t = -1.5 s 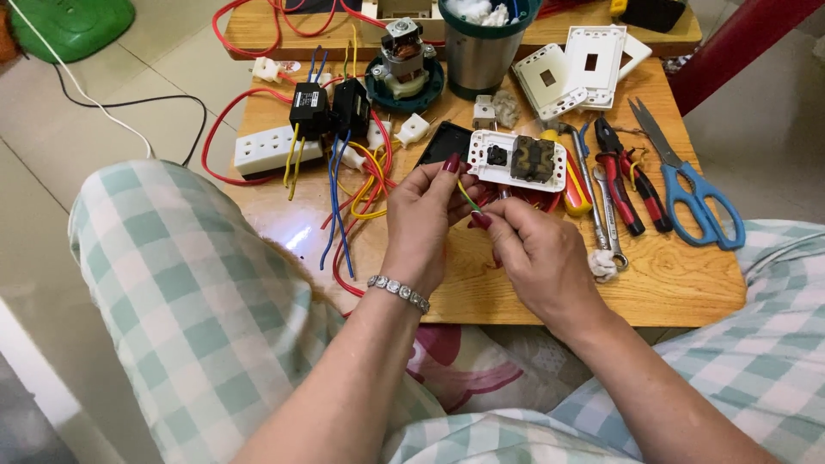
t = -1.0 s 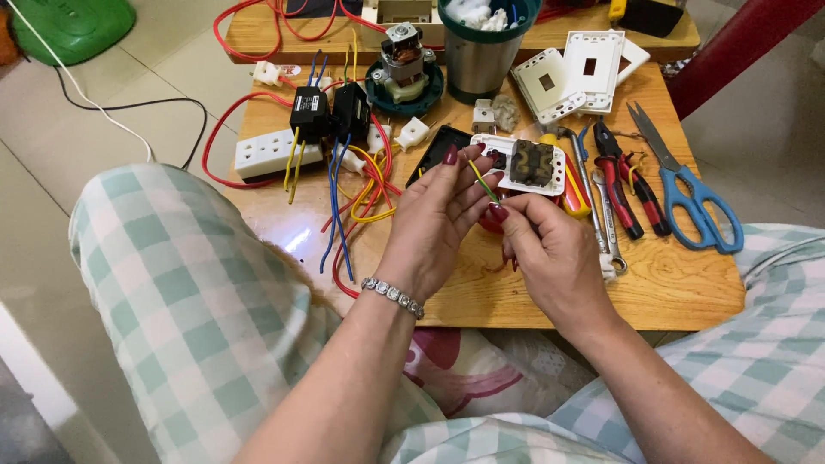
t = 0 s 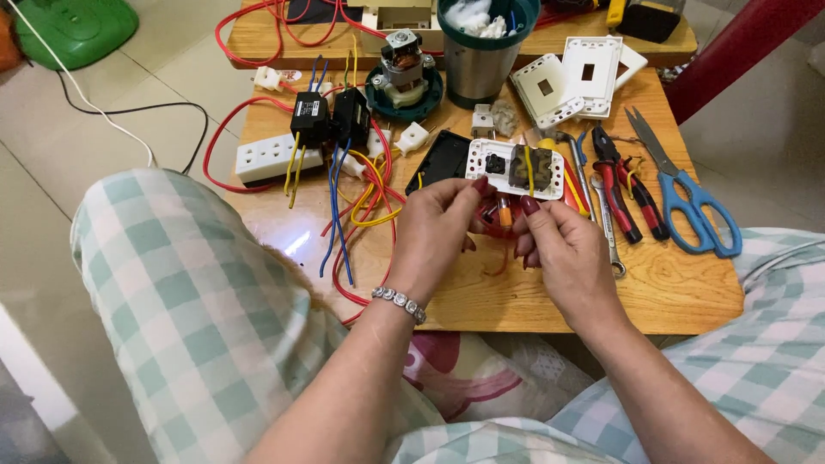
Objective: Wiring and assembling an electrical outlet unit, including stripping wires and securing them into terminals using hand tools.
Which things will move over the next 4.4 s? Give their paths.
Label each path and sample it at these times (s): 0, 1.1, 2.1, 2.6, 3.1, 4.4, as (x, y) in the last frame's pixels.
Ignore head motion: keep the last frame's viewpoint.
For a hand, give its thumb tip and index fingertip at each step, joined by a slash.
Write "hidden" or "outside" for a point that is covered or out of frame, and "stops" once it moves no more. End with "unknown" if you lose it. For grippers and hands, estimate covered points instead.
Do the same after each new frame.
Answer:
short yellow-green wire: (530, 174) (502, 214) (464, 265) stops
short yellow wire: (630, 180) (630, 180) (648, 182) (588, 187) (492, 195) (472, 194)
left hand: (474, 199)/(486, 191) (493, 187)/(499, 193) (488, 227)/(472, 215) (490, 196)/(500, 184) (480, 184)/(494, 152) (456, 151)/(466, 151)
right hand: (530, 202)/(515, 235) (508, 226)/(501, 251) (644, 187)/(654, 180) (590, 171)/(591, 162) (506, 213)/(494, 199) (485, 230)/(487, 235)

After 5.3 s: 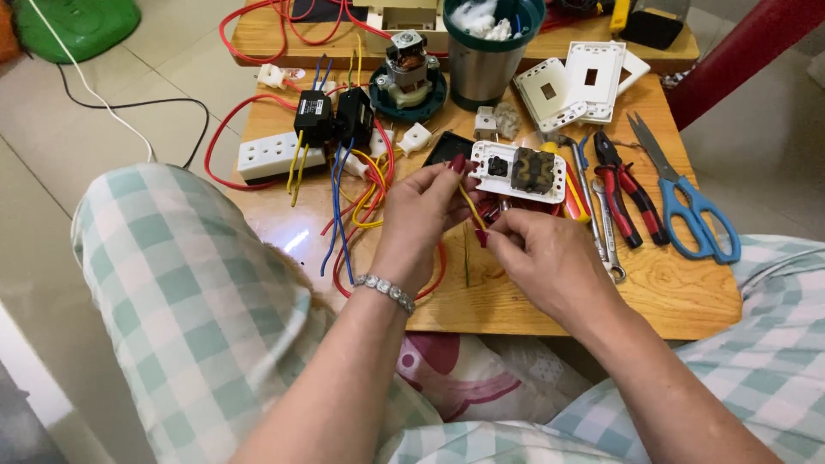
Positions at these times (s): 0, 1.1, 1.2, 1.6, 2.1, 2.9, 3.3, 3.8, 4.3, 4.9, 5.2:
short yellow wire: (473, 209) (465, 213) (467, 214) (460, 203) (475, 203) (473, 201) (490, 184) (492, 194) (486, 208) (478, 204) (473, 199)
left hand: (457, 172)/(466, 169) (455, 163)/(466, 164) (457, 173)/(468, 170) (448, 156)/(460, 156) (458, 160)/(467, 156) (477, 188)/(472, 171) (500, 191)/(498, 180) (477, 166)/(482, 168) (476, 188)/(485, 176) (447, 171)/(462, 175) (438, 170)/(457, 172)
right hand: (493, 245)/(493, 248) (476, 241)/(474, 265) (477, 239)/(474, 265) (481, 233)/(479, 247) (497, 228)/(495, 237) (494, 232)/(495, 255) (510, 228)/(512, 253) (508, 224)/(518, 250) (489, 236)/(505, 264) (490, 236)/(504, 264) (492, 229)/(496, 260)

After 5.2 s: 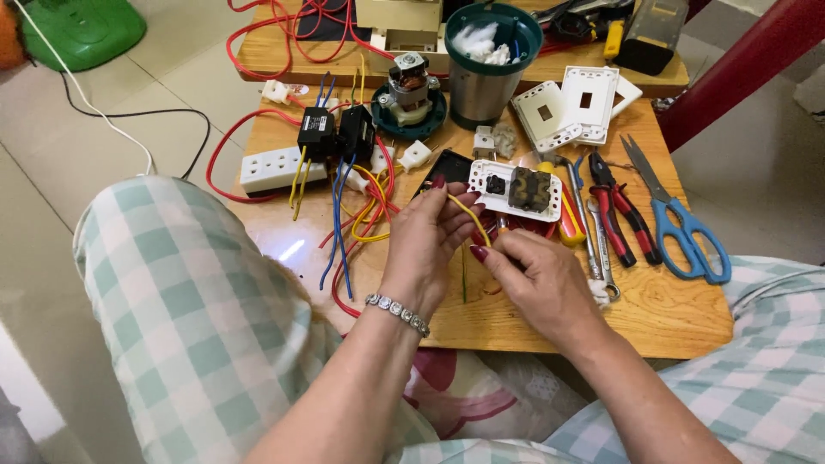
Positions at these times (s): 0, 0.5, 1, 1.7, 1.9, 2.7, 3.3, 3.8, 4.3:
short yellow wire: (473, 217) (475, 216) (482, 215) (502, 216) (508, 259) (515, 261) (567, 270) (559, 267) (632, 229)
left hand: (439, 187)/(458, 189) (446, 175)/(462, 178) (447, 161)/(468, 169) (487, 178)/(501, 182) (495, 181)/(509, 186) (479, 188)/(489, 195) (499, 192)/(503, 195) (502, 189)/(509, 193) (472, 218)/(481, 214)
right hand: (491, 247)/(495, 277) (487, 248)/(490, 278) (496, 236)/(490, 266) (493, 217)/(504, 244) (495, 223)/(500, 263) (501, 239)/(510, 277) (542, 240)/(566, 279) (530, 246)/(535, 276) (627, 211)/(624, 232)

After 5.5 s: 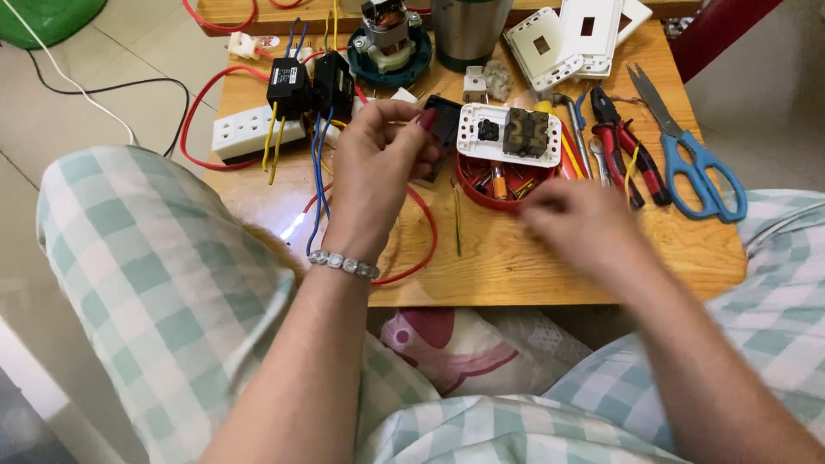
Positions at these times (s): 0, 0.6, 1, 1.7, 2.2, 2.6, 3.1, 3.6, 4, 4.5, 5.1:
short yellow-green wire: (458, 224) (468, 205) (542, 162) (515, 192) (516, 191) (460, 174) (407, 154) hidden hidden hidden hidden
short red wire: hidden hidden hidden (595, 146) (609, 166) stops
white socket plate with dark terminal block: (509, 134) (509, 134) (509, 134) (509, 134) (509, 134) (509, 134) (510, 134) (616, 107) (612, 107) (566, 118) (475, 149)
round red parts dish: (503, 179) (503, 179) (503, 179) (503, 179) (503, 179) (503, 179) (500, 177) (594, 148) (590, 151) (550, 162) (486, 185)
black and cream outlet box with yellow leads: (438, 126) (438, 126) (438, 126) (438, 126) (438, 126) (438, 126) (438, 126) (438, 126) (421, 143) (323, 66) (389, 115)
yellow-handled screwdriver: (565, 150) (565, 150) (565, 150) (565, 150) (565, 150) (565, 150) (565, 150) (565, 150) (565, 150) (558, 142) (553, 135)
left hand: (420, 130)/(424, 114) (455, 164)/(459, 136) (516, 209)/(521, 184) (508, 208)/(507, 172) (499, 187)/(503, 172) (461, 167)/(473, 168) (438, 168)/(450, 166) (406, 169)/(424, 170) (433, 188)/(389, 152) (349, 96)/(344, 127) (403, 127)/(368, 144)
right hand: (526, 230)/(522, 217) (496, 245)/(500, 237) (560, 201)/(551, 144) (625, 170)/(626, 168) (660, 155)/(651, 133) (524, 207)/(526, 180) (540, 193)/(533, 224) (651, 156)/(641, 194) (650, 161)/(640, 207) (605, 164)/(602, 202) (574, 158)/(597, 160)

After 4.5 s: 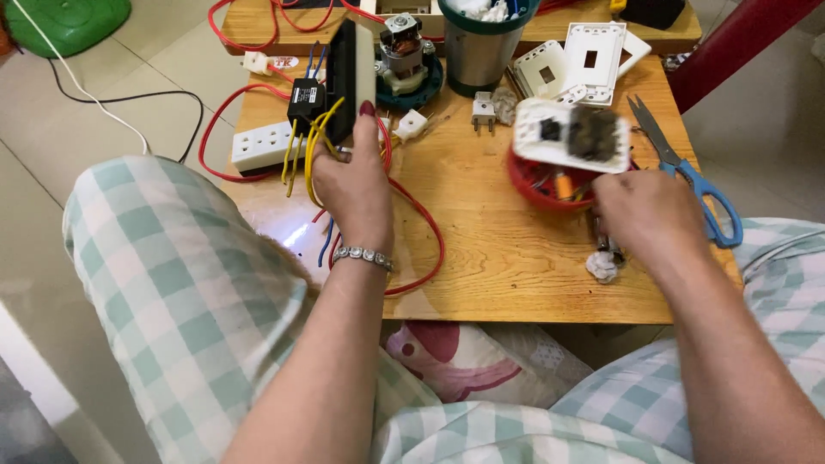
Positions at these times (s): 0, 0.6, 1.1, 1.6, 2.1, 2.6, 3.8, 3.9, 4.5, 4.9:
short yellow-green wire: hidden hidden hidden (413, 168) (440, 201) hidden (539, 189) (546, 193) (559, 195) (540, 193)
white socket plate with dark terminal block: (572, 135) (491, 162) stops
round red parts dish: (557, 177) (500, 196) stops
black and cream outlet box with yellow leads: (351, 84) (405, 129) (412, 141) (415, 140) (421, 144) stops
yellow-handled screwdriver: (563, 161) (562, 151) (607, 146) (555, 150) (544, 153) stops
left hand: (365, 110)/(358, 139) (416, 140)/(380, 156) (416, 171)/(375, 159) (425, 182)/(400, 168) (434, 212)/(390, 177) (485, 216)/(497, 217) (476, 194)/(478, 187) (464, 189)/(458, 174) (452, 188)/(429, 153) (463, 200)/(430, 155)
right hand: (609, 180)/(606, 216) (579, 174)/(601, 176) (641, 162)/(650, 167) (573, 183)/(588, 180) (667, 170)/(676, 175) (488, 189)/(485, 194) (535, 178)/(533, 184) (542, 184)/(538, 187) (555, 206)/(544, 190) (541, 211)/(526, 192)

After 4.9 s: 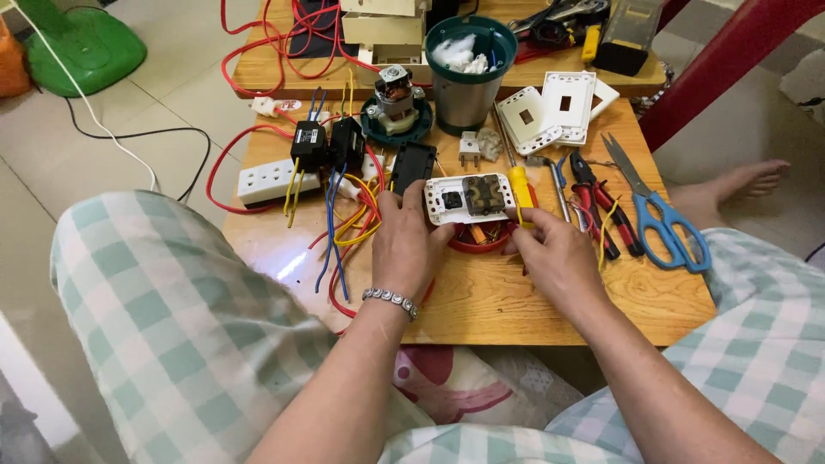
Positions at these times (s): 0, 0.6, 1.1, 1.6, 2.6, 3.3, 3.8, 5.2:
short yellow-green wire: (521, 222) (552, 199) (464, 234) (442, 229) (445, 211) (465, 204) (433, 206) hidden
black and cream outlet box with yellow leads: (412, 171) (415, 177) (390, 169) (286, 129) (337, 124) (423, 169) (389, 170) (431, 168)
black capacitor with blue and yellow leads: (347, 143) (347, 143) (347, 143) (347, 143) hidden (358, 131) (361, 107) (370, 125)
left hand: (448, 227)/(418, 185) (449, 217)/(430, 192) (403, 209)/(369, 185) (298, 149)/(282, 165) (352, 152)/(337, 155) (368, 179)/(337, 179) (313, 164)/(350, 180) (503, 216)/(505, 199)
right hand: (521, 238)/(509, 220) (551, 217)/(541, 203) (477, 254)/(463, 236) (446, 246)/(437, 236) (425, 229)/(430, 229) (431, 205)/(462, 191) (401, 218)/(418, 200) (511, 243)/(502, 234)

